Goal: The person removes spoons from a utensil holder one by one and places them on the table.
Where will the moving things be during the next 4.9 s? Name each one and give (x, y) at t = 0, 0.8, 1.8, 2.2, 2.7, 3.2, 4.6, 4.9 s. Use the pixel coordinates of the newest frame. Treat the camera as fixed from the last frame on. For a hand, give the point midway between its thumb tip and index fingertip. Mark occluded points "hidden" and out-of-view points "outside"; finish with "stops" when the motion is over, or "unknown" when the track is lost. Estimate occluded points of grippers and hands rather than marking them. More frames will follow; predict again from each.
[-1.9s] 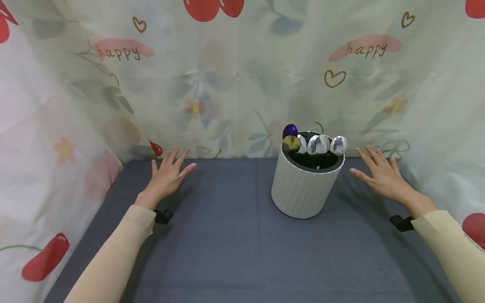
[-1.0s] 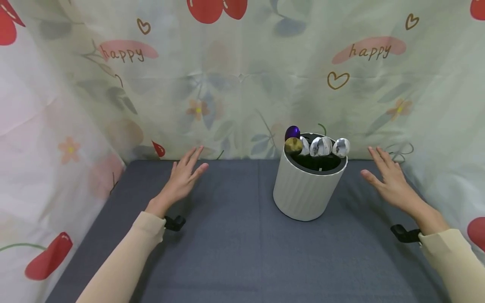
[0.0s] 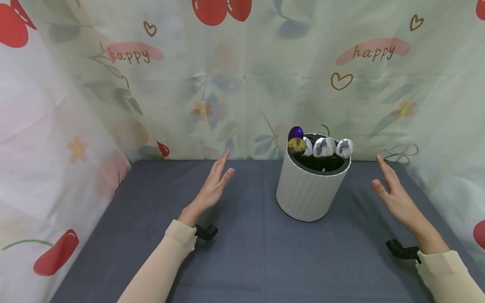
white ribbed utensil holder: (311, 181) (311, 181) (312, 180) (312, 181) (304, 174) (282, 170) (209, 177) (208, 180)
slim silver spoon: (344, 148) (344, 148) (344, 148) (344, 148) (337, 140) (311, 135) (227, 143) (226, 147)
silver spoon with cream handle: (327, 146) (327, 146) (327, 146) (327, 146) (319, 139) (295, 134) (212, 143) (212, 146)
left hand: (232, 159) (257, 164) (287, 179) (287, 179) (278, 173) (259, 170) (189, 175) (190, 177)
right hand: (371, 167) (348, 177) (329, 184) (329, 184) (321, 177) (301, 173) (233, 178) (233, 181)

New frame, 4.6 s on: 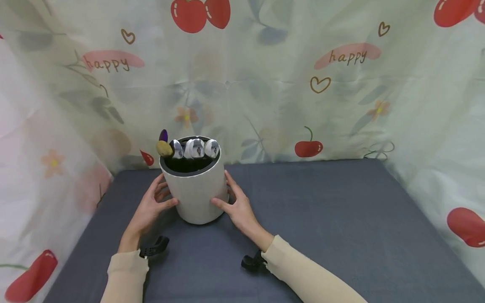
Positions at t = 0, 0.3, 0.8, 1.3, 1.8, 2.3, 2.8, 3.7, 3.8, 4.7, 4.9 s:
slim silver spoon: (211, 148) (211, 152) (212, 152) (212, 152) (212, 152) (212, 152) (212, 152) (211, 150) (212, 147) (238, 127) (253, 123)
left hand: (175, 183) (176, 184) (173, 182) (163, 166) (172, 174) (186, 178) (189, 179) stops
right hand: (220, 183) (220, 186) (221, 186) (229, 176) (231, 161) (231, 148) (224, 144) (211, 146) (212, 143) (249, 108) (264, 103)

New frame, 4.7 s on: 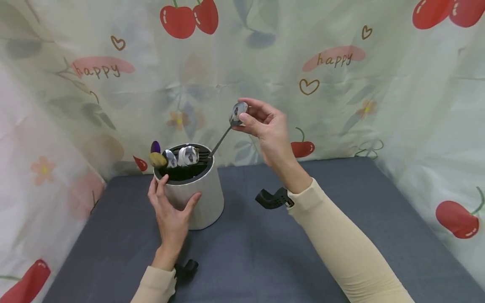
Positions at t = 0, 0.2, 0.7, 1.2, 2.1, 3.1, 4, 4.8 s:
slim silver spoon: (229, 130) (243, 125) (264, 139) (269, 152) (269, 185) (263, 209) (259, 222) (257, 223)
right hand: (240, 110) (253, 106) (267, 119) (270, 130) (267, 157) (260, 178) (255, 193) (255, 194)

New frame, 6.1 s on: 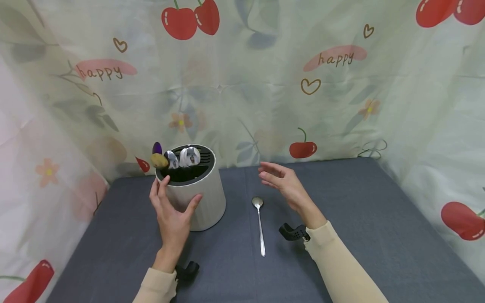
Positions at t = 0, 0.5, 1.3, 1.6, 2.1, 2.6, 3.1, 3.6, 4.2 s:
right hand: (260, 169) (254, 157) (228, 142) (220, 141) (207, 143) (195, 148) (190, 153) (194, 151) (198, 144)

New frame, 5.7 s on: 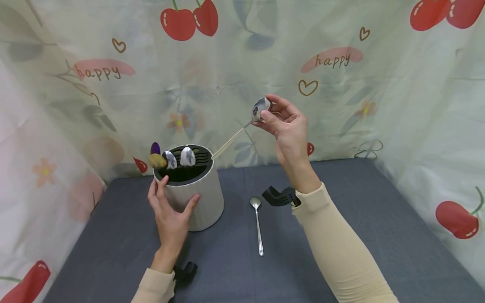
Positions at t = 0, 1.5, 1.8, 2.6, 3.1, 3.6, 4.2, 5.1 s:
silver spoon with cream handle: (242, 130) (263, 166) (270, 179) (276, 207) (272, 219) (271, 224) stops
right hand: (262, 107) (273, 136) (275, 147) (274, 173) (272, 189) (270, 194) (270, 195) (273, 191)

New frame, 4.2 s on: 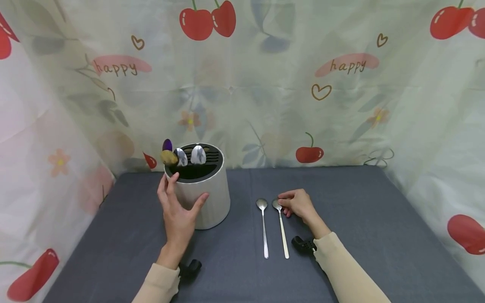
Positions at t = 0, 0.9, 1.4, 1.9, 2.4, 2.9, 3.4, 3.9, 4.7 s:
right hand: (277, 197) (280, 194) (278, 185) (279, 171) (276, 164) (267, 153) (259, 145) (245, 138) (212, 139)

